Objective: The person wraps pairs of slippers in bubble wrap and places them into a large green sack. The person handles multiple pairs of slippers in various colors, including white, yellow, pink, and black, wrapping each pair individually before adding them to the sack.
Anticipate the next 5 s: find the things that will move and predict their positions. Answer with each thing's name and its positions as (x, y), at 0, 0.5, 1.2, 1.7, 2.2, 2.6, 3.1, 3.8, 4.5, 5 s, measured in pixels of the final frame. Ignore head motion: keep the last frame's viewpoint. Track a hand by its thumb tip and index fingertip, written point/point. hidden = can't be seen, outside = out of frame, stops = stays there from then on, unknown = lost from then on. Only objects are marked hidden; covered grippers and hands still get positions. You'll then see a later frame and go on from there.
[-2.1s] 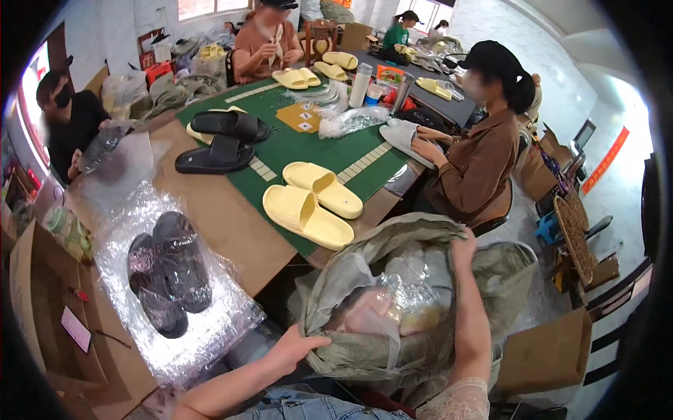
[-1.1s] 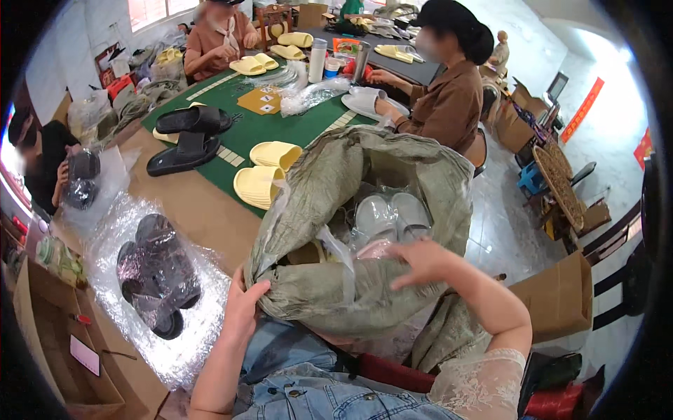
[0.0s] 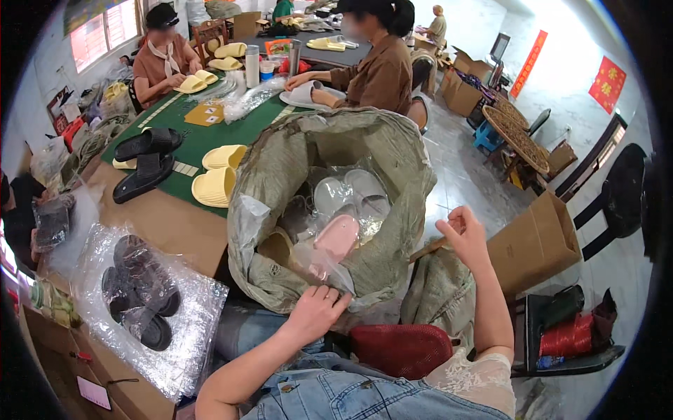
large green woven sack: (331, 215) (366, 227) (370, 231) (366, 230) (364, 234) (367, 233) (374, 231) (379, 234) (376, 235) (368, 235)
left hand: (335, 309)/(348, 295) (365, 313)/(378, 292) (355, 326)/(368, 313) (344, 325)/(356, 313) (339, 330)/(348, 318) (336, 333)/(345, 322) (323, 327)/(326, 315) (325, 326)/(328, 316) (330, 325)/(336, 315) (323, 303)/(331, 288)
right hand: (433, 228)/(443, 216) (478, 235)/(473, 235) (471, 229)/(474, 227) (467, 219)/(466, 216) (466, 231)/(467, 230) (465, 233)/(467, 227) (464, 240)/(466, 235) (477, 225)/(471, 220) (468, 229)/(467, 227) (464, 217)/(469, 213)

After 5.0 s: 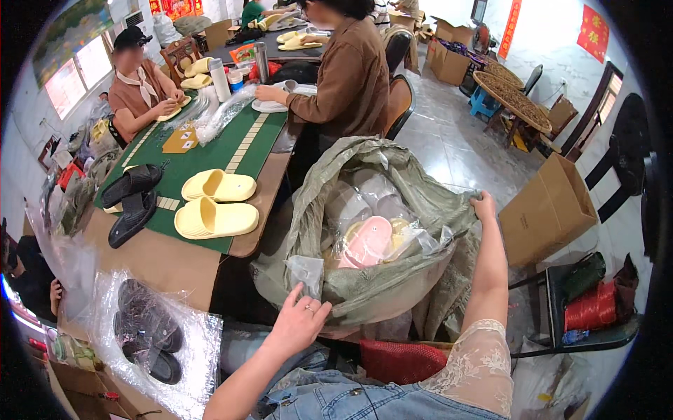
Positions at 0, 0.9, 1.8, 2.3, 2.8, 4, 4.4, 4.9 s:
large green woven sack: (368, 236) (366, 240) (365, 238) (349, 243) (316, 267) (279, 322) stops
left hand: (322, 322)/(328, 306) (331, 332)/(336, 320) (329, 336)/(329, 323) (290, 265)/(284, 253) (224, 262)/(233, 253) (195, 377)/(193, 365) (145, 358)/(137, 354) (146, 357)/(136, 351)
right hand: (472, 200)/(477, 194) (469, 207)/(469, 208) (461, 210)/(468, 209) (323, 306)/(312, 282) (310, 328)/(306, 297) (149, 337)/(157, 321) (148, 329)/(150, 322) (145, 324)/(150, 316)

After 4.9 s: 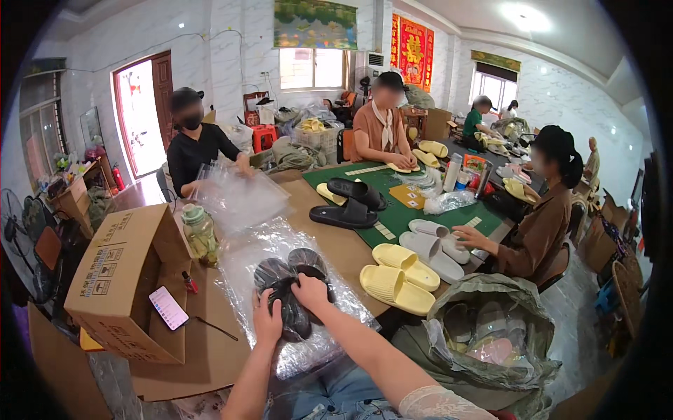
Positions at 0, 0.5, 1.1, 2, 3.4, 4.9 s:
black slippers in clear bag: (291, 292) (370, 214) (515, 342) (481, 350) (481, 328) (481, 328)
pair of yellow slippers: (401, 278) (401, 278) (401, 278) (401, 278) (394, 267) (349, 345)
left hand: (278, 301)/(270, 290) (276, 303)/(265, 292) (275, 302)/(269, 292) (279, 307)/(269, 293) (301, 314)/(291, 295) (299, 313)/(298, 302)
right hand: (293, 283)/(301, 282) (381, 201)/(381, 198) (519, 329)/(521, 323) (458, 322)/(458, 329) (400, 258)/(397, 253) (354, 345)/(349, 324)

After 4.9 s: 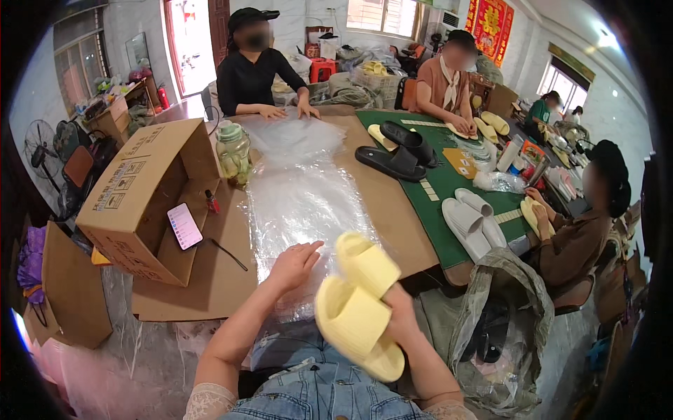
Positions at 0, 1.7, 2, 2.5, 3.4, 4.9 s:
pair of yellow slippers: (360, 304) (338, 244) (337, 242) (335, 241) (336, 240) (354, 248)
clear plastic bag: (310, 236) (327, 241) (325, 240) (322, 240) (323, 235) (354, 248)
left hand: (317, 255)/(320, 244) (303, 242)/(299, 224) (301, 244)/(293, 225) (301, 242)/(294, 224) (300, 242)/(294, 224) (294, 243)/(293, 232)
right hand: (365, 306)/(367, 282) (335, 244)/(351, 239) (329, 238)/(345, 235) (330, 238)/(344, 231) (334, 233)/(341, 229) (365, 237)/(365, 225)

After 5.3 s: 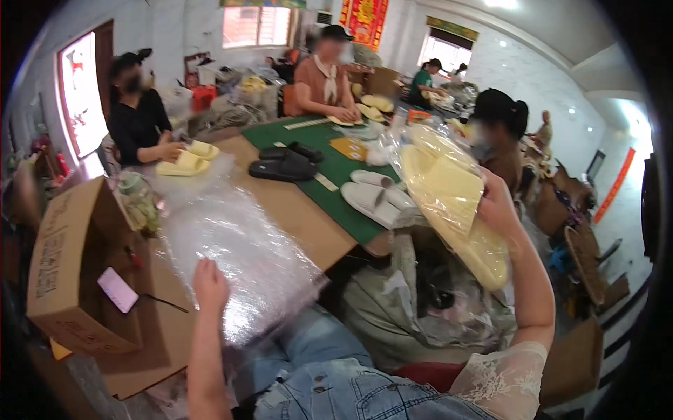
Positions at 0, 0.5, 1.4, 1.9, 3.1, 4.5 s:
pair of yellow slippers: (452, 205) (454, 285) (417, 268) hidden (424, 268) (424, 268)
pair of light grey slippers: (376, 197) (376, 197) (376, 197) (367, 196) (320, 300) (243, 251)
clear plastic bag: (452, 205) (455, 293) (423, 286) hidden (426, 272) (426, 272)
clear plastic bag: (244, 257) (244, 257) (244, 257) (244, 257) (229, 256) (239, 259)
left hand: (218, 272)/(213, 263) (214, 274)/(209, 263) (214, 276)/(209, 265) (240, 290)/(229, 275) (255, 271)/(256, 269) (286, 304)/(288, 299)
right hand: (461, 191)/(458, 178) (453, 274)/(458, 268) (413, 268)/(414, 266) (379, 202)/(384, 186) (333, 298)/(329, 287) (250, 260)/(254, 245)

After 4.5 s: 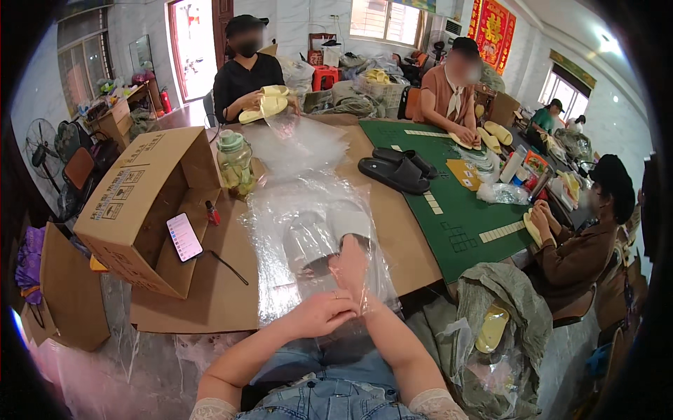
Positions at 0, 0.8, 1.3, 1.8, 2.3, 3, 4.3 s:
pair of light grey slippers: (331, 247) (341, 259) (341, 259) (341, 263) (331, 262) (329, 259) (335, 262)
left hand: (352, 317)/(357, 313) (279, 257)/(269, 251) (285, 253)/(280, 242) (287, 273)/(289, 268) (302, 267)/(295, 241) (302, 261)/(297, 238) (310, 269)/(307, 244)
right hand: (334, 257)/(343, 244) (341, 264)/(350, 250) (340, 260)/(353, 253) (346, 262)/(357, 255) (328, 259)/(341, 250) (330, 256)/(339, 251) (408, 286)/(399, 289)

